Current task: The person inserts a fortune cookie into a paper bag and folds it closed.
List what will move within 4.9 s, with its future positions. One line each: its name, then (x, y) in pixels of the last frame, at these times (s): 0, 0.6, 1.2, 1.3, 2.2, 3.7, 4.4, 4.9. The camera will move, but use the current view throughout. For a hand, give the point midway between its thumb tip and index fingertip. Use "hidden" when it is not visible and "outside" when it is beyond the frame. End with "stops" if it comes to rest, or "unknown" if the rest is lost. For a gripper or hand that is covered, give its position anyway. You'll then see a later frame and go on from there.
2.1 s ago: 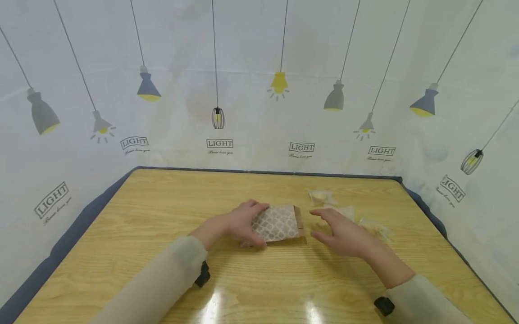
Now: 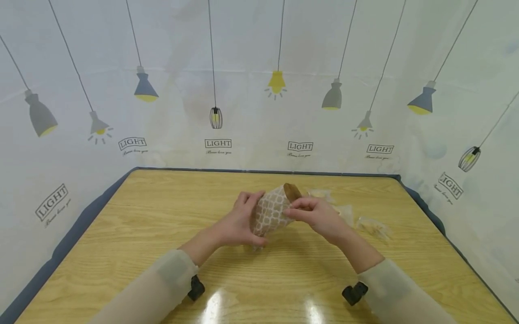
wrapped fortune cookie: (372, 228) (372, 228) (372, 228) (372, 228) (372, 228) (372, 228) (373, 226) (357, 213)
right hand: (285, 211) (294, 200) (286, 210) (287, 210) (292, 207) (367, 222) (368, 225) (357, 206)

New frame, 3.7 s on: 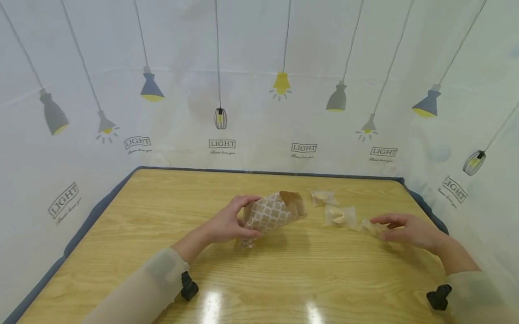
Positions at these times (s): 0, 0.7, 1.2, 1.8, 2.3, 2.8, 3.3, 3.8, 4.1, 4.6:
wrapped fortune cookie: (375, 229) (377, 229) (361, 215) (332, 200) (311, 197) (304, 197) (297, 201) hidden hidden hidden
right hand: (370, 224) (372, 227) (361, 208) (334, 196) (318, 192) (309, 194) (298, 199) (294, 204) (309, 202) (341, 205)

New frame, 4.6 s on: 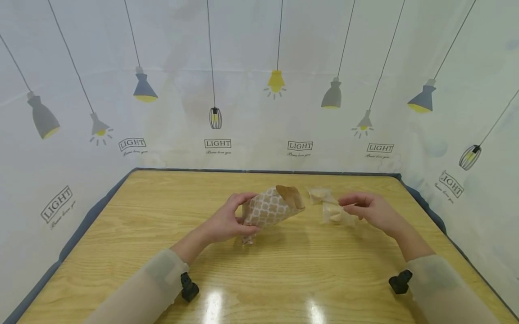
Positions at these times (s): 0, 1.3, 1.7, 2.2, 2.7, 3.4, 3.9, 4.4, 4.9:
wrapped fortune cookie: (337, 214) (334, 206) (321, 193) (299, 197) (295, 200) (296, 196) hidden hidden hidden
right hand: (338, 202) (333, 202) (327, 192) (306, 196) (296, 200) (298, 193) (294, 204) (298, 203) (291, 210)

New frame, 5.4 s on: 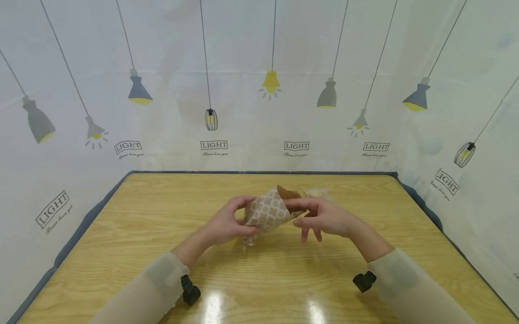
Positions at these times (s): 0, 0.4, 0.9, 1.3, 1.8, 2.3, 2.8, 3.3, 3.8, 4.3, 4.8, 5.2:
wrapped fortune cookie: (316, 193) (316, 193) (316, 193) (316, 193) (316, 193) (321, 202) (323, 195) (307, 185) (292, 192) (299, 191) (292, 198) hidden
right hand: (286, 210) (285, 210) (313, 197) (328, 192) (317, 191) (319, 201) (325, 192) (314, 186) (298, 192) (308, 187) (291, 196) (292, 197)

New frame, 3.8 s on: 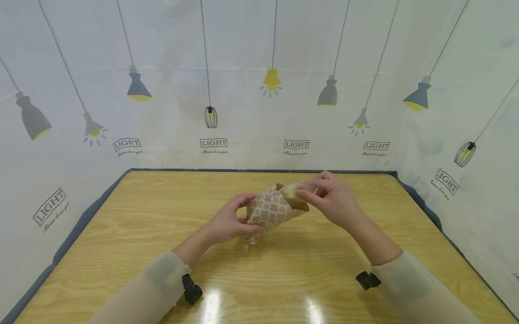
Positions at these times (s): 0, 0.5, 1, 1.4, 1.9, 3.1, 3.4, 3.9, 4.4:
patterned brown paper bag: (272, 209) (271, 206) (274, 209) (271, 206) (270, 205) (266, 194) (273, 196) (276, 206) (272, 208)
left hand: (262, 210) (260, 208) (264, 210) (263, 207) (263, 207) (261, 200) (269, 202) stops
right hand: (298, 191) (308, 185) (292, 194) (292, 196) (288, 199) (291, 183) (287, 186) (284, 197) (289, 189)

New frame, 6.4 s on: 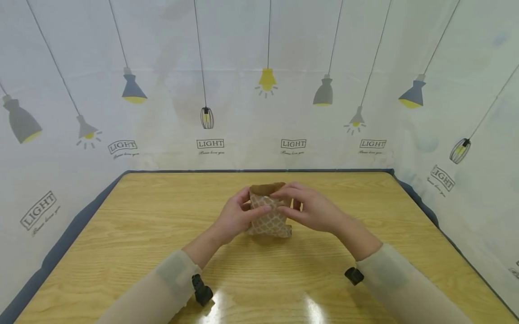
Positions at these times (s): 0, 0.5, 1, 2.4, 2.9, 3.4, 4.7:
right hand: (276, 204) (275, 206) (279, 211) (288, 189) (282, 196) (281, 199) (286, 199)

